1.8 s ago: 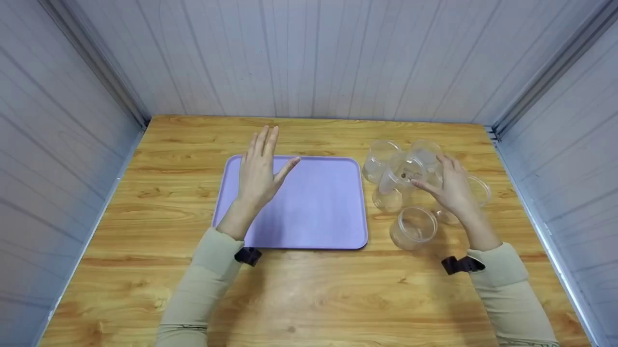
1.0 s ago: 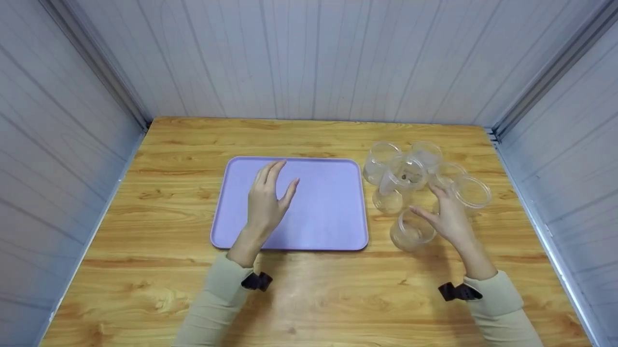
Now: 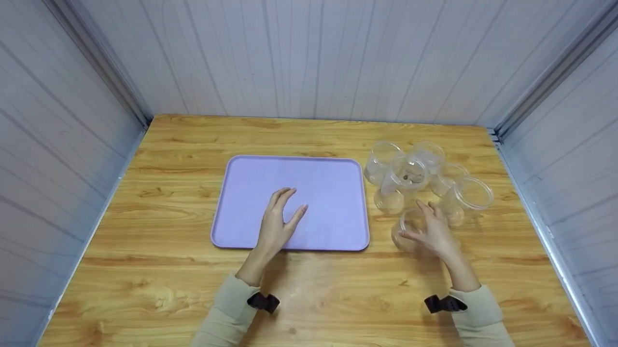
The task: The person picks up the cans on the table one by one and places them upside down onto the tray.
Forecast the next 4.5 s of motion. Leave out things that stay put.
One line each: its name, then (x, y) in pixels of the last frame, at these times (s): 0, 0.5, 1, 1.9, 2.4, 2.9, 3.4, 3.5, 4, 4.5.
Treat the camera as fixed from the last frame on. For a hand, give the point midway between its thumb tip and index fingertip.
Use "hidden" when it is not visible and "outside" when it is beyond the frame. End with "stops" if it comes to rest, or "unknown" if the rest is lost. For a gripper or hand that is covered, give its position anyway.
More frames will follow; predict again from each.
short clear plastic jar: (412, 229) (412, 229) (402, 228) (361, 219) (347, 220) (343, 221) (343, 220) (342, 220) (340, 219) (327, 218)
left hand: (298, 195) (301, 199) (307, 199) (322, 203) (325, 206) (326, 209) (325, 208) (325, 208) (323, 206) (315, 205)
right hand: (406, 215) (406, 217) (401, 214) (371, 208) (360, 209) (357, 209) stops

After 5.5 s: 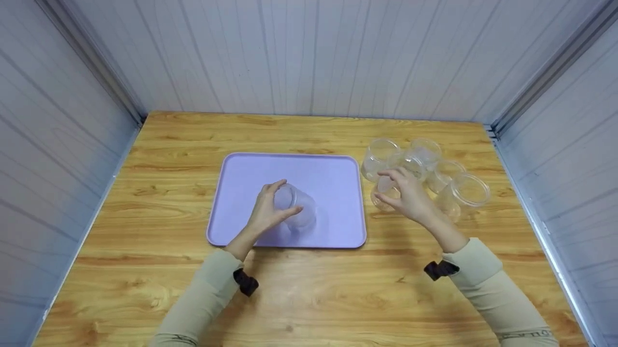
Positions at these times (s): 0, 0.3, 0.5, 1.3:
short clear plastic jar: (295, 207) (288, 201) (282, 196) (256, 183)
left hand: (291, 192) (285, 185) (279, 182) (257, 167)
right hand: (373, 182) (382, 175) (386, 172) (392, 166)

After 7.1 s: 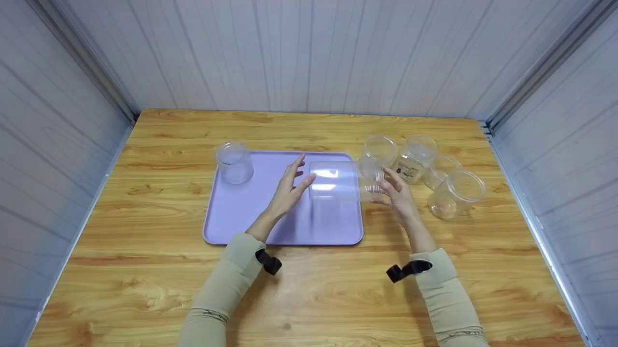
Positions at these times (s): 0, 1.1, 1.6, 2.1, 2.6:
tall clear plastic jar: (348, 181) (336, 182) (325, 180) (314, 176) (301, 170)
left hand: (306, 163) (304, 167) (300, 163) (296, 156) (290, 145)
right hand: (378, 172) (367, 173) (371, 173) (392, 168) (409, 166)

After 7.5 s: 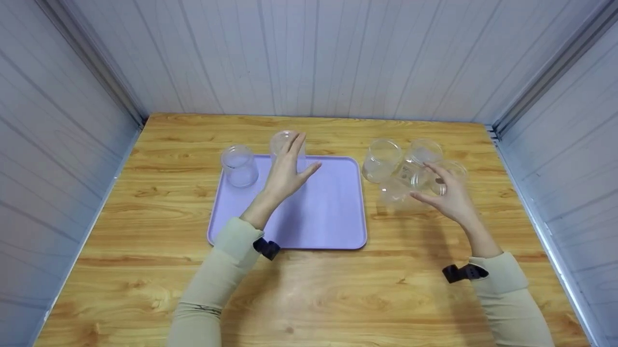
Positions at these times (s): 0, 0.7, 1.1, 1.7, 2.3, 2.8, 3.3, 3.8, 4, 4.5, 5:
medium clear plastic jar: (413, 184) (389, 184) (377, 188) (364, 192) (360, 193) (359, 193) (360, 192) (356, 187) (354, 184) (351, 179) (345, 176)
left hand: (309, 146) (309, 160) (315, 166) (324, 174) (333, 177) (336, 179) (338, 178) (338, 173) (340, 171) (343, 166) (343, 160)
right hand: (415, 177) (402, 174) (397, 177) (387, 179) (382, 180) (382, 180) (381, 178) (380, 174) (378, 173) (380, 164) (376, 159)

